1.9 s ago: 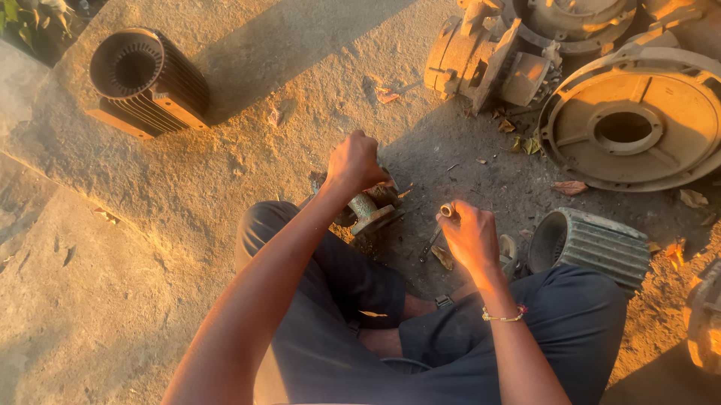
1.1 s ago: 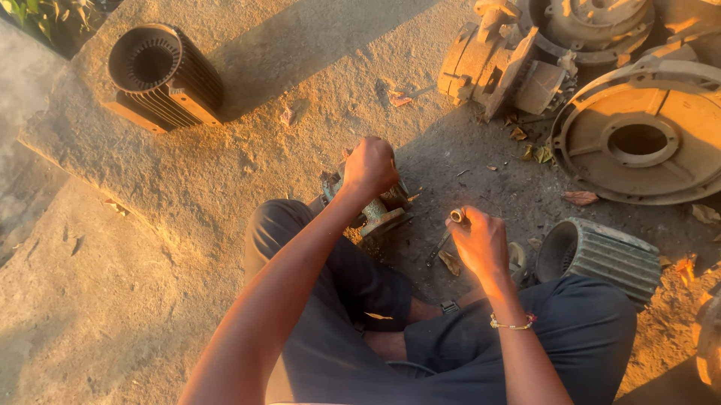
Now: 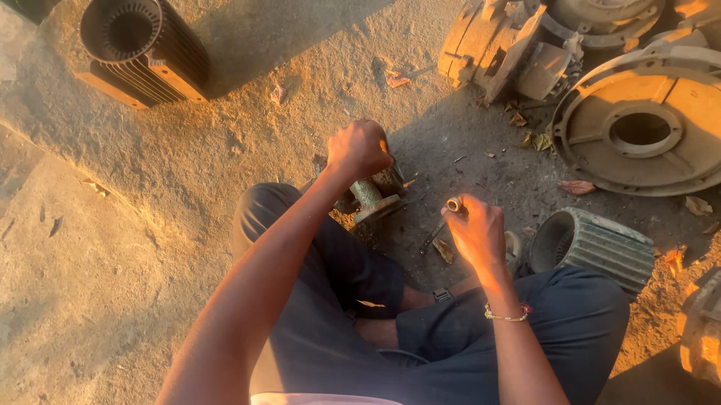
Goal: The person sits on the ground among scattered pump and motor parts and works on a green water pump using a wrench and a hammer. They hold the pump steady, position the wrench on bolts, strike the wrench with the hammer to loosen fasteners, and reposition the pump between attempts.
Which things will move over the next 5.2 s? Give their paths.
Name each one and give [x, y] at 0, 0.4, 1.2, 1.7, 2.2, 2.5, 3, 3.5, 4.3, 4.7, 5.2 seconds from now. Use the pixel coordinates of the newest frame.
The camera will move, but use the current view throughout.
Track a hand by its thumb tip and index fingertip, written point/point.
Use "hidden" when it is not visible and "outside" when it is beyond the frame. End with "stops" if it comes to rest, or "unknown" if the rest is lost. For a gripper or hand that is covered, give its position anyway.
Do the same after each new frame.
green water pump: [365, 186] [365, 186] [363, 189] [364, 189] [365, 188] [365, 190] [354, 182] [349, 181] [349, 177] [351, 178] [364, 190]
left hand: [386, 161]/[382, 150] [394, 154]/[389, 145] [398, 166]/[386, 155] [388, 162]/[384, 152] [394, 161]/[391, 147] [392, 169]/[380, 156] [397, 171]/[376, 157] [389, 166]/[379, 152] [398, 159]/[398, 151] [419, 165]/[411, 156] [375, 132]/[372, 132]
right hand: [443, 207]/[455, 208] [444, 208]/[456, 210] [443, 211]/[455, 212] [441, 210]/[454, 211] [441, 209]/[453, 213] [443, 210]/[454, 213] [442, 209]/[453, 208] [444, 211]/[454, 211] [442, 218]/[456, 217] [445, 221]/[450, 219] [444, 224]/[444, 225]

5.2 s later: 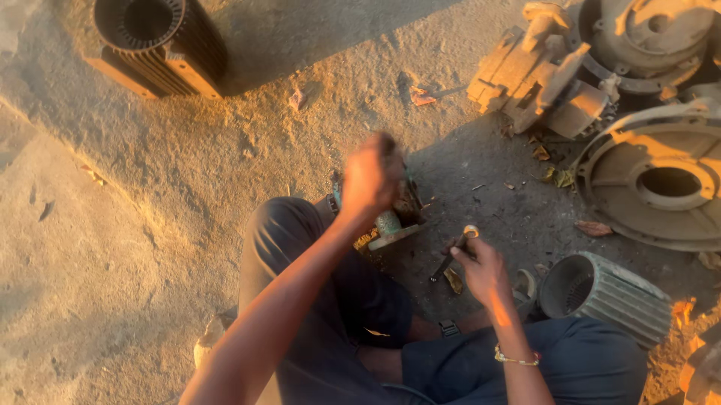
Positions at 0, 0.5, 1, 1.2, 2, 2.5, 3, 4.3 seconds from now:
green water pump: [377, 208] [370, 197] [372, 185] [369, 188] [373, 188] [363, 190] [363, 193] [365, 197]
silver ring wrench: [454, 254] [455, 249] [445, 245] [434, 232] [418, 222] [402, 236] [436, 278] [422, 287]
left hand: [396, 151]/[391, 149] [413, 172]/[387, 154] [402, 158]/[389, 154] [410, 149]/[389, 136] [377, 220]/[377, 204] [352, 233]/[348, 207] [396, 231]/[385, 216] [404, 197]/[390, 161]
right hand: [454, 249]/[454, 249] [450, 251]/[456, 244] [430, 240]/[445, 245] [427, 222]/[432, 224] [403, 209]/[408, 203] [389, 214]/[400, 207] [425, 249]/[427, 266] [413, 274]/[420, 270]

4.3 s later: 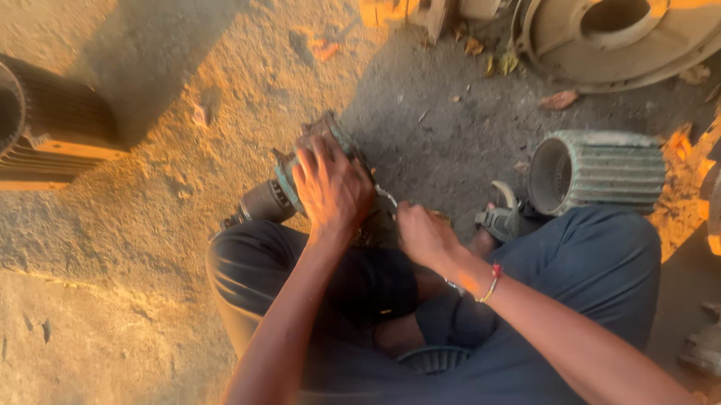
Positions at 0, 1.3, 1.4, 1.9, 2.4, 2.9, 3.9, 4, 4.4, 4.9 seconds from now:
silver ring wrench: [417, 234] [410, 236] [411, 233] [431, 239] [453, 232] [446, 244] [420, 243] [421, 251] [420, 248] [413, 241]
left hand: [354, 161]/[321, 132] [357, 146]/[320, 113] [353, 156]/[321, 125] [353, 150]/[325, 127] [361, 152]/[330, 126] [364, 153]/[330, 126] [363, 152]/[328, 124] [364, 154]/[328, 122] [358, 154]/[323, 124] [353, 152]/[324, 131]
right hand: [404, 226]/[409, 219] [396, 227]/[403, 210] [389, 220]/[398, 217] [404, 215]/[413, 221] [408, 222]/[422, 229] [413, 228]/[432, 236] [436, 293]/[431, 266] [444, 286]/[438, 251] [425, 260]/[436, 266] [424, 249]/[428, 249]

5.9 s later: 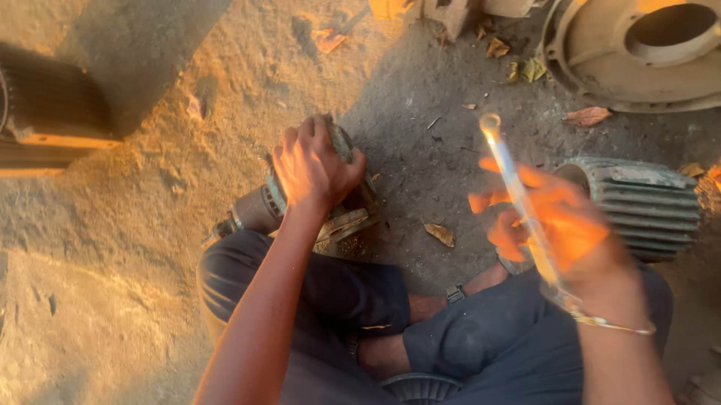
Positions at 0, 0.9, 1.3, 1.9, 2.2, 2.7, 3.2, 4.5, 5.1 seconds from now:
silver ring wrench: [523, 208] [472, 212] [471, 212] [428, 246] [426, 254] [435, 263] [428, 261] [454, 279] [459, 286]
left hand: [355, 152]/[325, 126] [353, 152]/[317, 118] [353, 151]/[317, 118] [354, 149]/[320, 117] [360, 149]/[326, 122] [363, 150]/[324, 113] [367, 151]/[329, 116] [373, 158]/[335, 123] [372, 158]/[336, 122]
right hand: [544, 205]/[492, 171] [487, 187]/[442, 194] [485, 184]/[448, 204] [413, 239]/[401, 212] [406, 241]/[400, 208] [405, 243]/[416, 241] [410, 246]/[406, 215] [415, 247]/[430, 238] [417, 254]/[431, 251]

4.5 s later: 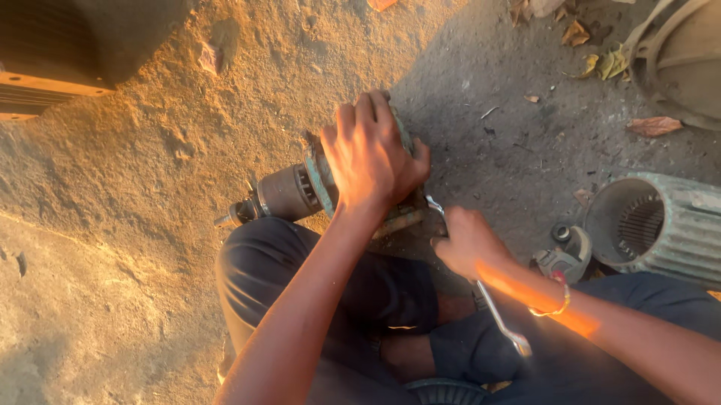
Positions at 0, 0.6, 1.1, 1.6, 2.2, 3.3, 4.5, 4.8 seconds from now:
silver ring wrench: [473, 276] [477, 282] [464, 268] [459, 252] [531, 205] [515, 116] [439, 156] [425, 122]
left hand: [413, 142]/[376, 97] [413, 144]/[378, 97] [406, 140]/[375, 94] [402, 141]/[365, 97] [397, 133]/[365, 98] [386, 154]/[345, 101] [412, 158]/[364, 101] [416, 162]/[370, 106]
right hand: [434, 238]/[451, 230] [437, 245]/[449, 243] [424, 246]/[433, 234] [445, 231]/[444, 215] [500, 182]/[496, 171] [504, 185]/[493, 134] [425, 157]/[422, 165] [411, 133]/[430, 142]

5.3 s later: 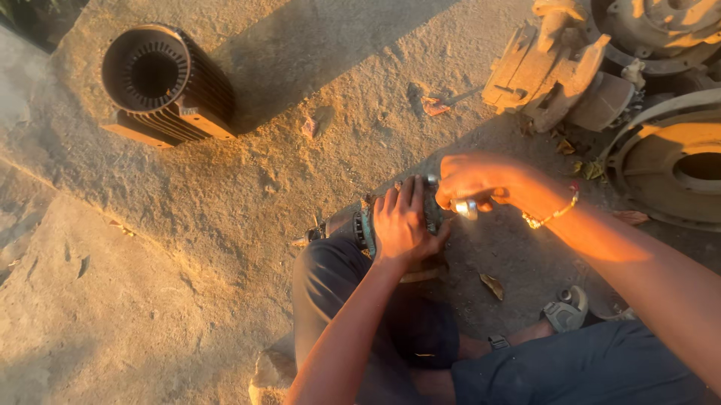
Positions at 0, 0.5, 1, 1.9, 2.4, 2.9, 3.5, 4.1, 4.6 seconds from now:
green water pump: [392, 227] [395, 225] [393, 229] [392, 225] [394, 226] [375, 225] [385, 226] [376, 223] [390, 227]
silver ring wrench: [449, 195] [465, 213] [459, 227] [450, 228] [448, 232] [447, 233] [446, 235] [448, 226] [454, 258]
left hand: [445, 223]/[416, 178] [447, 220]/[416, 175] [436, 238]/[417, 177] [428, 240]/[422, 172] [436, 248]/[440, 173] [409, 233]/[430, 189] [413, 243]/[431, 178] [415, 243]/[430, 175] [425, 244]/[439, 184]
right hand: [447, 217]/[467, 218] [458, 228]/[475, 233] [452, 237]/[463, 234] [450, 234]/[457, 227] [442, 238]/[452, 229] [402, 206]/[445, 133] [415, 235]/[473, 182] [408, 227]/[473, 186] [460, 271]/[514, 240]

